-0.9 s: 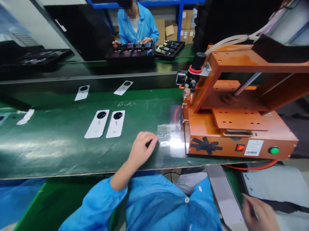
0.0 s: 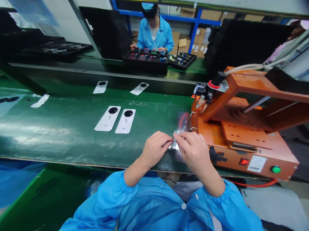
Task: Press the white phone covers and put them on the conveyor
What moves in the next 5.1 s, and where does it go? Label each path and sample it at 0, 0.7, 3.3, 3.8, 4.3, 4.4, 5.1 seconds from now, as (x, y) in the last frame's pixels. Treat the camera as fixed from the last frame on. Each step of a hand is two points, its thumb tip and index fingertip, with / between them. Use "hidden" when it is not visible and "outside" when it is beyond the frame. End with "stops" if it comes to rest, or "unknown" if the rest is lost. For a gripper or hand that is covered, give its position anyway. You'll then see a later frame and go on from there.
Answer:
white phone cover: (140, 89) (140, 89) (151, 86) (154, 86) (155, 85) (156, 97) (154, 154)
clear plastic film: (174, 142) (179, 151) hidden hidden hidden (169, 160) (154, 145)
left hand: (173, 141)/(173, 141) (169, 150)/(170, 150) (149, 93)/(146, 91) (149, 88)/(147, 86) (150, 89)/(150, 87) (146, 101)/(150, 97) (160, 179)/(155, 158)
right hand: (179, 141)/(175, 136) (175, 150)/(171, 143) unknown

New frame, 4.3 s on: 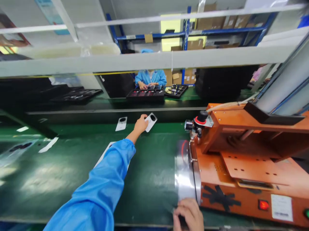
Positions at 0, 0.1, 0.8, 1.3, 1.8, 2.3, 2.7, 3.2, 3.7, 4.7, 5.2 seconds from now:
white phone cover: (150, 122) (151, 133) (155, 202) (154, 200) (154, 200) (155, 199) (154, 202) outside (280, 190) (236, 166) (234, 161)
clear plastic film: hidden (170, 210) (152, 187) (152, 185) (153, 184) (152, 184) hidden hidden hidden hidden hidden
left hand: (147, 123)/(148, 120) (143, 136)/(147, 131) outside/(154, 207) outside/(155, 206) outside/(154, 206) outside/(154, 206) outside/(152, 208) (213, 204)/(210, 180) (251, 147)/(245, 148) outside outside

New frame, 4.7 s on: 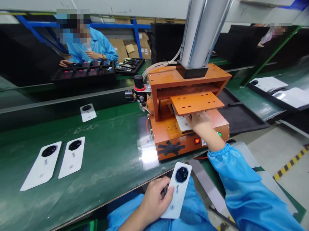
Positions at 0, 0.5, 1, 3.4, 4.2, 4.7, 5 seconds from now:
white phone cover: (176, 191) (175, 190) (174, 191) (244, 201) (237, 190) stops
white phone cover: (183, 121) (181, 117) hidden (189, 127) stops
white phone cover: (88, 112) (88, 112) (88, 112) hidden (105, 124) (99, 155) (99, 155)

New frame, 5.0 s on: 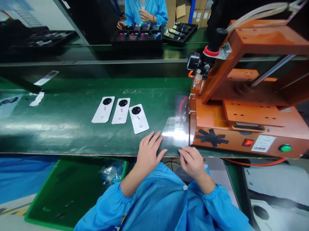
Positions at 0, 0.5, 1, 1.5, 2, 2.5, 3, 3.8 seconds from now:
white phone cover: (139, 119) (139, 119) (139, 119) (139, 119) (139, 117) (157, 138) stops
clear plastic film: (170, 130) (167, 129) (167, 127) (167, 125) (164, 132) (150, 127) stops
left hand: (165, 149)/(163, 137) (163, 149)/(160, 139) (164, 142)/(164, 135) (165, 143)/(166, 136) (153, 137)/(145, 122) (159, 157)/(154, 141) (157, 155)/(154, 143) (157, 155)/(154, 143)
right hand: (182, 154)/(178, 150) (180, 153)/(180, 143) (166, 138)/(163, 136) (167, 143)/(165, 143) (167, 137)/(170, 142) (154, 118)/(156, 122) (153, 124)/(155, 128) (154, 122)/(155, 126)

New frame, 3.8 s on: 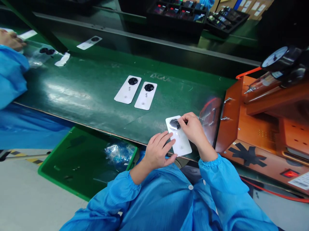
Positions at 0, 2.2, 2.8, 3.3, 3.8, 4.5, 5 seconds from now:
white phone cover: hidden hidden hidden outside outside (253, 210) (258, 215)
white phone cover: (179, 136) (176, 141) (249, 193) (299, 184) outside (293, 138) (293, 140)
left hand: (176, 154)/(175, 141) (167, 133)/(168, 135) (257, 145)/(250, 131) outside (283, 180)/(271, 178) (230, 194)/(219, 195) (229, 195)/(217, 195)
right hand: (180, 119)/(180, 123) (187, 157)/(179, 150) outside/(259, 225) (289, 208)/outside outside (300, 155)/(290, 142) unknown

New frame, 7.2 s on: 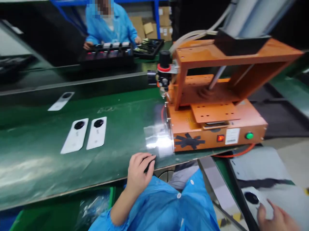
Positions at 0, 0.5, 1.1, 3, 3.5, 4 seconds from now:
white phone cover: (263, 202) (244, 200) hidden hidden hidden hidden
white phone cover: (61, 101) (61, 101) (61, 101) (104, 90) (98, 84) (116, 158)
clear plastic film: (152, 141) (142, 142) (141, 134) hidden hidden hidden
left hand: (153, 162)/(156, 156) (138, 161)/(140, 153) (143, 144)/(142, 139) (109, 96)/(104, 94) (110, 87)/(107, 85) (124, 164)/(128, 151)

